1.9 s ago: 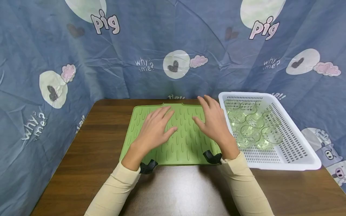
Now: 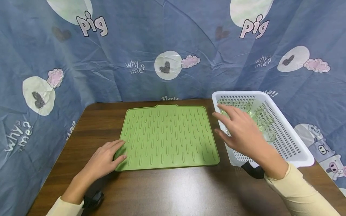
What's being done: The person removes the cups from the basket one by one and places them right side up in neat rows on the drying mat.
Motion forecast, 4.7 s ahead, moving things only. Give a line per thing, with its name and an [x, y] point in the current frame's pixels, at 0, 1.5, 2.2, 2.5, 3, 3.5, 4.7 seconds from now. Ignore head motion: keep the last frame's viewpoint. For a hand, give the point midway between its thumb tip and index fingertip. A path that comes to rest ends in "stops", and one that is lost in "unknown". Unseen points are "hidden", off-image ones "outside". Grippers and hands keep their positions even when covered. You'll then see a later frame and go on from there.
left hand: [121, 148] [119, 159] stops
right hand: [209, 121] [263, 126] [266, 128] [262, 130] [259, 132] [258, 133] [255, 133]

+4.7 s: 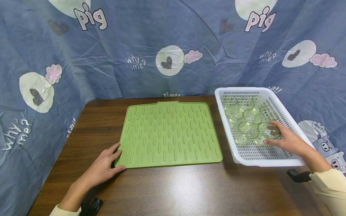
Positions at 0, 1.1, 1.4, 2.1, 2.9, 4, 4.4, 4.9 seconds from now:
clear green glass cup: [266, 133] [276, 124] [277, 120] [272, 110] [253, 106] [212, 98] [200, 99] [187, 102]
right hand: [259, 131] [271, 121] [271, 118] [271, 106] [248, 102] [204, 95] [191, 96] [179, 100]

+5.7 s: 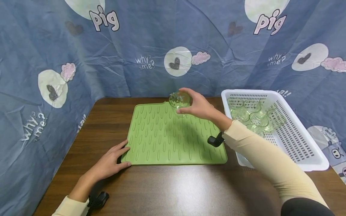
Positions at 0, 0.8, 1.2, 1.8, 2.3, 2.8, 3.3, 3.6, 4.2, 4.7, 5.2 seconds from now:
clear green glass cup: [180, 103] [166, 102] [158, 103] [149, 107] [145, 108] stops
right hand: [172, 100] [159, 97] [152, 99] [143, 102] [140, 103] [138, 103] [138, 105] [138, 104] [146, 96] [157, 92] [163, 98]

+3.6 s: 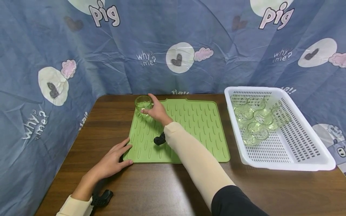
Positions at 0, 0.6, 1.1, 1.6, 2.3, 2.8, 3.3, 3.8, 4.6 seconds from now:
right hand: [140, 102] [147, 93] [159, 90] [165, 96] [182, 105] [212, 100] [235, 101] [250, 112] [256, 123]

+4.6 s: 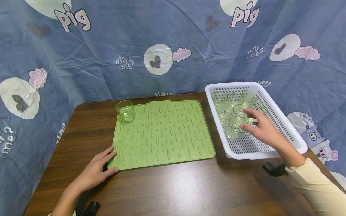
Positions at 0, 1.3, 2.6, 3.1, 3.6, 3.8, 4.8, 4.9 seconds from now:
clear green glass cup: [236, 128] [236, 128] [234, 131] [235, 129] [236, 125] [237, 124] [245, 114] [246, 112]
right hand: [236, 117] [234, 121] [226, 130] [228, 127] [230, 123] [231, 122] [240, 112] [240, 110]

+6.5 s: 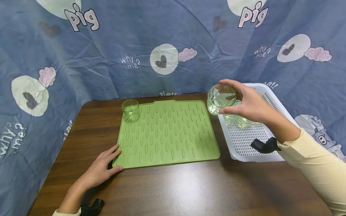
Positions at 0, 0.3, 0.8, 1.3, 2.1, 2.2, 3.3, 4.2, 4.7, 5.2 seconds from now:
clear green glass cup: [221, 99] [208, 93] [189, 92] [173, 95] [162, 100] [161, 101] [151, 107] stops
right hand: [213, 97] [200, 91] [180, 91] [165, 93] [154, 97] [153, 97] [145, 102] stops

